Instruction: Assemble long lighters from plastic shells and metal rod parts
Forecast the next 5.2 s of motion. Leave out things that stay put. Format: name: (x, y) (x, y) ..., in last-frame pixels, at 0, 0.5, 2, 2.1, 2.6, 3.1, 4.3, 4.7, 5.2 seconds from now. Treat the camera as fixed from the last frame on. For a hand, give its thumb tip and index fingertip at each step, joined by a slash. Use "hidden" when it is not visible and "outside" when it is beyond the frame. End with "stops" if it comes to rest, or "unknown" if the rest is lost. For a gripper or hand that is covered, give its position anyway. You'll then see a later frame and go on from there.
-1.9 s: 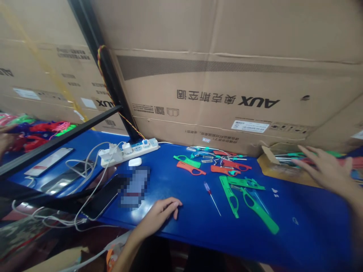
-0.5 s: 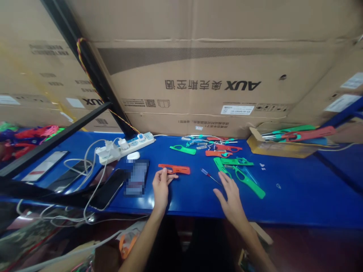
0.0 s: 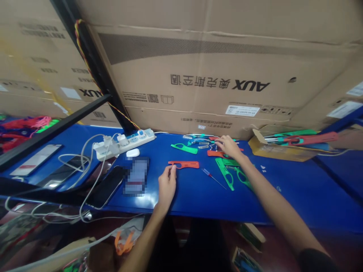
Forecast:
red lighter shell half: (184, 164) (183, 165) (190, 167) (192, 173) (188, 179) (194, 179) stops
metal rod with teal collar and wires: (218, 140) (209, 129) (165, 174) (167, 176) (174, 174) (175, 173) (179, 176) stops
left hand: (175, 166)/(177, 170) (175, 167)/(179, 175) (165, 174)/(165, 177) (167, 176)/(167, 179) (170, 179)/(173, 177) (172, 178)/(173, 176) (179, 177)/(182, 173) (180, 178)/(181, 176) (181, 180)/(182, 177)
right hand: (217, 142)/(215, 142) (208, 132)/(209, 131) (189, 172)/(189, 168) (196, 169)/(193, 167) (194, 173)/(190, 172) (195, 174)/(191, 165) (201, 179)/(201, 181) stops

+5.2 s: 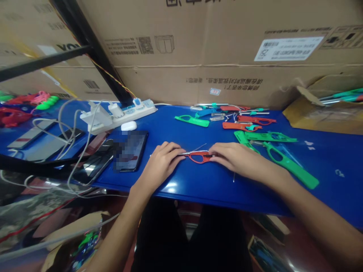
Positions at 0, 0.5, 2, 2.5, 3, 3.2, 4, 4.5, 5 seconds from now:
metal rod with teal collar and wires: (184, 153) (182, 153) (180, 154) (179, 154) (180, 155) (180, 155) (173, 153) (189, 150) (180, 146)
left hand: (184, 156)/(186, 153) (181, 156)/(185, 155) (179, 154)/(179, 155) (179, 156)/(182, 154) (180, 157)/(184, 155) (180, 157)/(184, 155) (202, 133)/(201, 128) (201, 152)/(199, 148) (199, 149)/(196, 148)
right hand: (210, 157)/(209, 159) (208, 156)/(211, 158) (204, 156)/(204, 157) (205, 157)/(205, 158) (206, 153)/(203, 156) (205, 153)/(204, 156) (213, 144)/(210, 143) (209, 150)/(206, 147) (208, 150)/(208, 150)

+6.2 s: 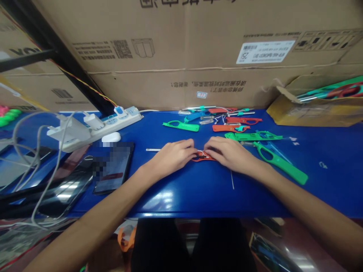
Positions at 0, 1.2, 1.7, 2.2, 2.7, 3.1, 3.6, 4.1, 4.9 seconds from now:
metal rod with teal collar and wires: (159, 150) (159, 146) (157, 146) (149, 155) (152, 155) (152, 155) (151, 152) (149, 153) (147, 154)
left hand: (195, 155)/(197, 154) (191, 149)/(190, 153) (191, 145)/(191, 146) (193, 152)/(196, 151) (193, 150)/(196, 150) (193, 150)/(194, 151) stops
right hand: (208, 150)/(205, 154) (205, 152)/(206, 151) (204, 161)/(199, 153) (205, 156)/(198, 152) (204, 155)/(199, 153) (204, 155)/(198, 153) (204, 156)/(196, 151) (204, 156)/(198, 152) (203, 155)/(199, 155)

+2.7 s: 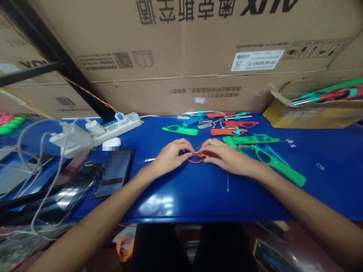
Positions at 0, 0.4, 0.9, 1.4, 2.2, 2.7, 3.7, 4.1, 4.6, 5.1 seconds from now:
metal rod with teal collar and wires: (152, 159) (151, 160) (151, 157) (149, 157) (147, 158) (147, 158) (150, 160) (177, 158) (175, 158) (183, 156)
left hand: (192, 154)/(195, 154) (191, 154)/(193, 155) (192, 155)/(192, 155) (189, 156)/(193, 154) (190, 156)/(192, 157) (189, 157)/(194, 157) (192, 158)/(192, 159) (185, 149)/(188, 147) (184, 151)/(184, 153) (184, 158)/(182, 158)
right hand: (203, 159)/(198, 157) (203, 159)/(197, 157) (203, 160)/(195, 155) (203, 160)/(197, 156) (202, 159)/(198, 159) (202, 159)/(197, 159) (200, 161)/(199, 159) (202, 159)/(199, 156) (208, 154)/(203, 150) (210, 162)/(203, 160)

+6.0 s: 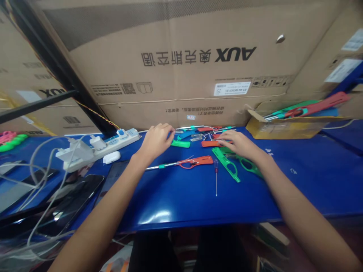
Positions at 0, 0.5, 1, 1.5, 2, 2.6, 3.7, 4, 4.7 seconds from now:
small teal trigger piece: hidden hidden (224, 144) (194, 150) (187, 160) stops
left hand: (174, 133)/(174, 136) (183, 146)/(181, 148) (181, 142)/(180, 143) (197, 145)/(202, 149) (189, 157)/(189, 159) (183, 161)/(182, 162) (185, 164)/(180, 162) (186, 162)/(182, 160) (185, 160)/(183, 162)
right hand: (219, 142)/(215, 142) (230, 136)/(228, 138) (222, 141)/(224, 141) (198, 152)/(197, 150) (198, 165)/(195, 164) (198, 164)/(194, 166) (197, 163)/(195, 165) (197, 163)/(195, 165) (199, 163)/(187, 163)

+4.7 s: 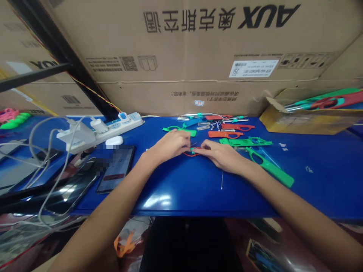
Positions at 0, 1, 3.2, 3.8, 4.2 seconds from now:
red lighter shell half: (196, 152) (203, 149) stops
left hand: (189, 149)/(187, 151) (196, 143)/(192, 146) (196, 144)/(196, 137) (211, 135)/(205, 131) (198, 127)/(202, 125)
right hand: (204, 154)/(192, 152) (238, 128)/(234, 125) (279, 137)/(294, 143) (280, 143)/(287, 145) (271, 142)/(283, 144)

